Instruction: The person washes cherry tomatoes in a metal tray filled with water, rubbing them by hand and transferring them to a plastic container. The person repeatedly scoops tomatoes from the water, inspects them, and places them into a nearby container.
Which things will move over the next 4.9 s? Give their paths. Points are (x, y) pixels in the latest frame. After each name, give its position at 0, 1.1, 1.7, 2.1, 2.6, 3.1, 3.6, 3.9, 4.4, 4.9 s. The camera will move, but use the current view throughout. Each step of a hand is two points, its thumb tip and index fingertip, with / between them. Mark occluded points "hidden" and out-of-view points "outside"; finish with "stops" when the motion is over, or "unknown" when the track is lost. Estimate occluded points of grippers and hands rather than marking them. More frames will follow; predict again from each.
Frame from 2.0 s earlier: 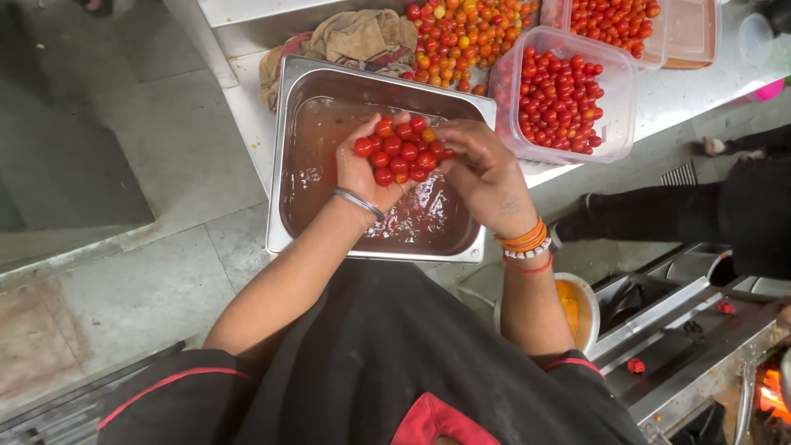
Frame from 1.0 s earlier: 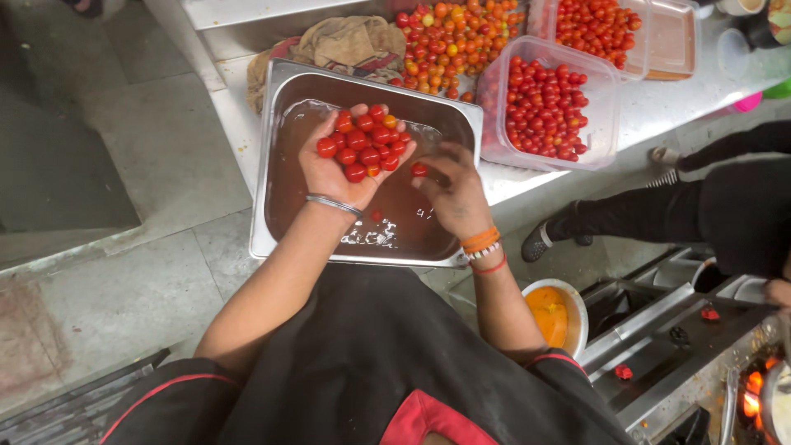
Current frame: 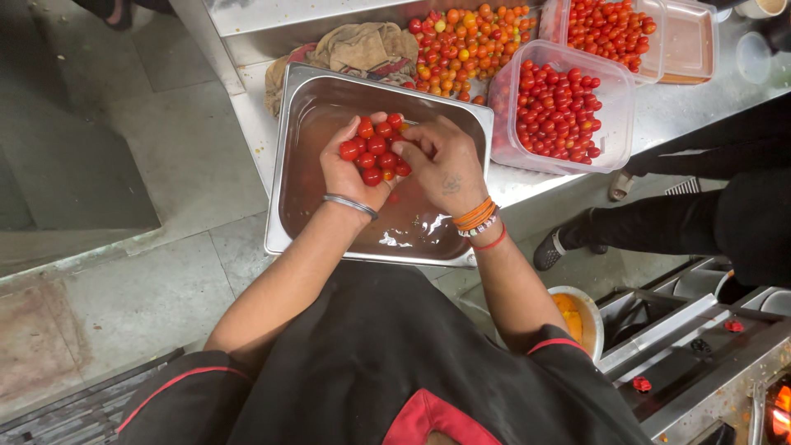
few red cherry tomatoes: hidden (411, 139) (439, 158) hidden hidden hidden hidden hidden hidden hidden
few red cherry tomatoes: hidden hidden hidden hidden hidden (447, 146) (431, 162) (422, 172) (446, 153) (556, 101)
right hand: (405, 147)/(410, 138) (387, 143)/(397, 138) (450, 143)/(433, 139) (476, 100)/(469, 102) (387, 176)/(388, 149) (452, 125)/(439, 134) (371, 188)/(374, 166) (424, 158)/(407, 162) (458, 133)/(430, 137) (550, 94)/(553, 84)

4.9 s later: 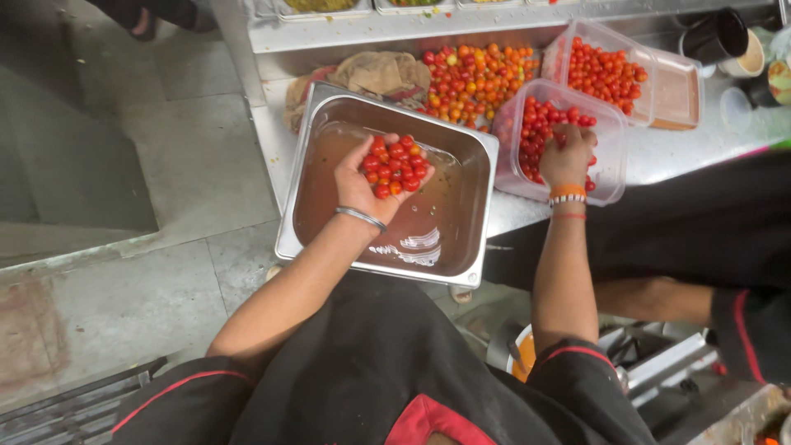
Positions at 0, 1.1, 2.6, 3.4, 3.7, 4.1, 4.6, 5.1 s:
right hand: (555, 132)/(559, 123) (426, 153)/(424, 150) (392, 179)/(393, 162) (391, 207)/(387, 189) (443, 189)/(434, 176) (436, 191)/(430, 181) (431, 188)/(431, 170) (451, 169)/(440, 175)

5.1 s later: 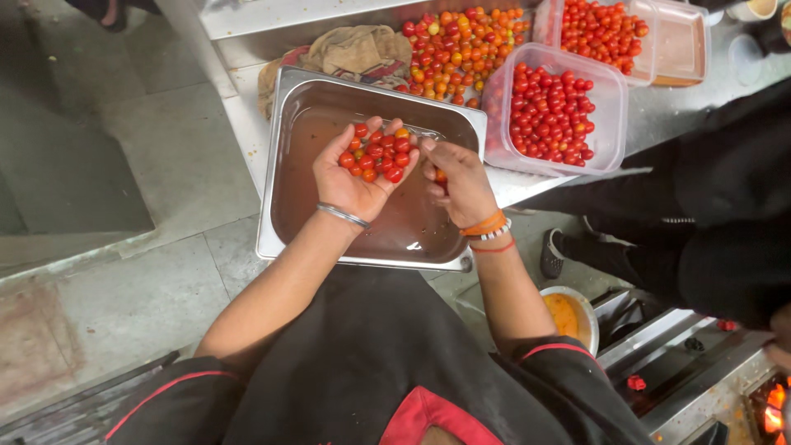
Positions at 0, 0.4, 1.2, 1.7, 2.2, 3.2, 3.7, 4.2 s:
handful of cherry tomatoes: (376, 152) (375, 154) (370, 157) (368, 153) (371, 158) (379, 164) (363, 162) (366, 163)
few red cherry tomatoes: (440, 177) (439, 161) (450, 161) (454, 138) (446, 136) (552, 109) hidden hidden
right hand: (431, 145)/(421, 152) (442, 147)/(430, 155) (428, 161)/(431, 158) (419, 134)/(433, 111) (422, 143)/(415, 134) (533, 109)/(541, 87) (358, 177)/(358, 151) (371, 176)/(370, 161)

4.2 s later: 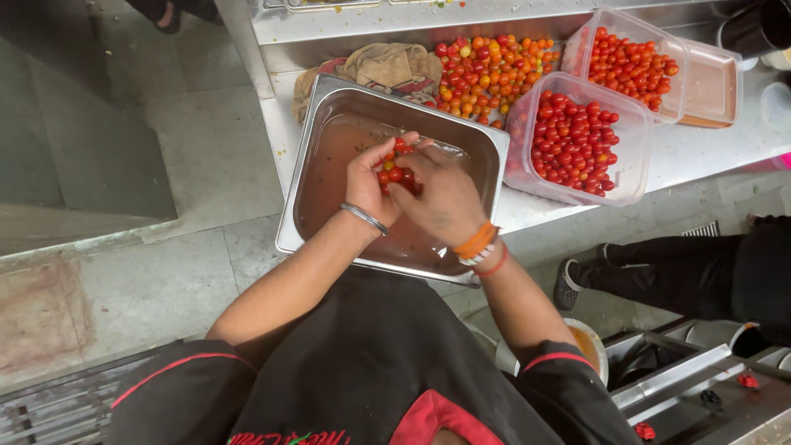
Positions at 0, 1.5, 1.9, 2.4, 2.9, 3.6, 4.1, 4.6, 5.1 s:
handful of cherry tomatoes: (397, 171) (393, 166) (401, 143) (427, 150) (407, 162) (402, 155) (398, 156) (401, 152) (404, 155)
left hand: (388, 141)/(413, 136) (370, 140)/(395, 134) (380, 121)/(401, 122) (410, 128)/(428, 120) (396, 134)/(413, 127) (377, 130)/(412, 117) (376, 130)/(405, 118) (373, 130)/(403, 114) (376, 126)/(410, 111)
right hand: (402, 182)/(403, 168) (457, 178)/(447, 167) (444, 187)/(448, 169) (453, 194)/(456, 188) (517, 142)/(517, 128) (433, 164)/(423, 151) (503, 96)/(505, 87) (426, 168)/(425, 167) (454, 156)/(449, 150)

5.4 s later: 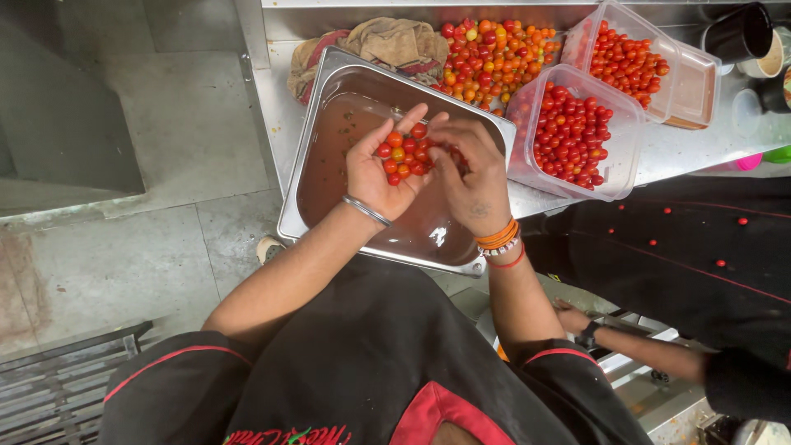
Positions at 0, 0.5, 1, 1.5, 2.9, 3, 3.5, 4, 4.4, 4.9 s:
handful of cherry tomatoes: (404, 155) (407, 153) (408, 155) (411, 156) (413, 146) (412, 144) (408, 146) (439, 95) hidden hidden
few red cherry tomatoes: hidden hidden hidden (466, 141) (445, 180) (426, 181) (492, 178) (534, 211) (596, 240) (631, 138)
left hand: (386, 119)/(424, 103) (383, 122)/(421, 105) (389, 126)/(425, 109) (392, 123)/(422, 116) (360, 111)/(421, 104) (361, 110)/(421, 104) (369, 111)/(417, 106) (427, 50)/(453, 67) (499, 7)/(495, 17) (393, 132)/(387, 105)
right hand: (438, 155)/(437, 139) (453, 163)/(455, 148) (459, 141)/(452, 136) (461, 127)/(450, 120) (419, 175)/(421, 162) (405, 177)/(413, 157) (505, 158)/(488, 152) (548, 191)/(538, 194) (613, 228)/(608, 216) (648, 159)/(644, 149)

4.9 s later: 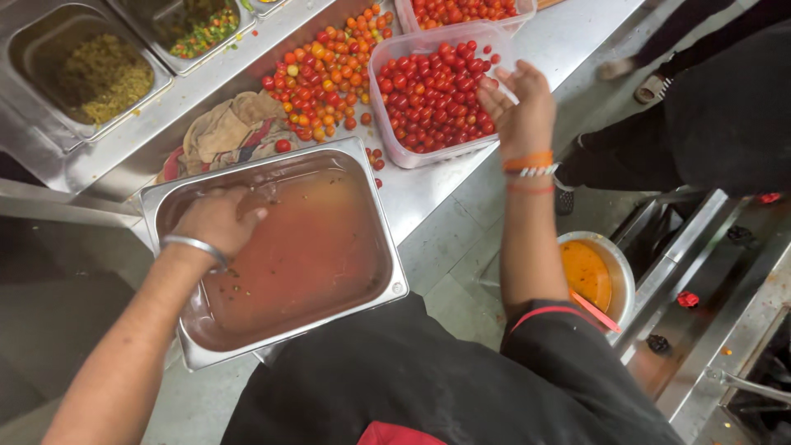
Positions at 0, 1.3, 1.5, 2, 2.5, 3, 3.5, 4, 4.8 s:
handful of red cherry tomatoes: hidden hidden hidden (306, 290) (303, 254) (261, 250) (258, 244) (270, 247) (265, 245)
left hand: (264, 211)/(250, 189) (302, 266)/(294, 274) (309, 269)/(308, 267) (313, 249)/(314, 263) (293, 219)/(322, 230) (234, 221)/(262, 212) (215, 232)/(237, 213) (228, 234)/(252, 218) (226, 233)/(249, 218)
right hand: (516, 73)/(512, 61) (312, 276)/(321, 260) (308, 279)/(328, 264) (292, 287)/(300, 274) (300, 230)/(301, 229) (249, 228)/(249, 209) (320, 219)/(328, 215) (317, 218)/(314, 209) (307, 225)/(303, 218)

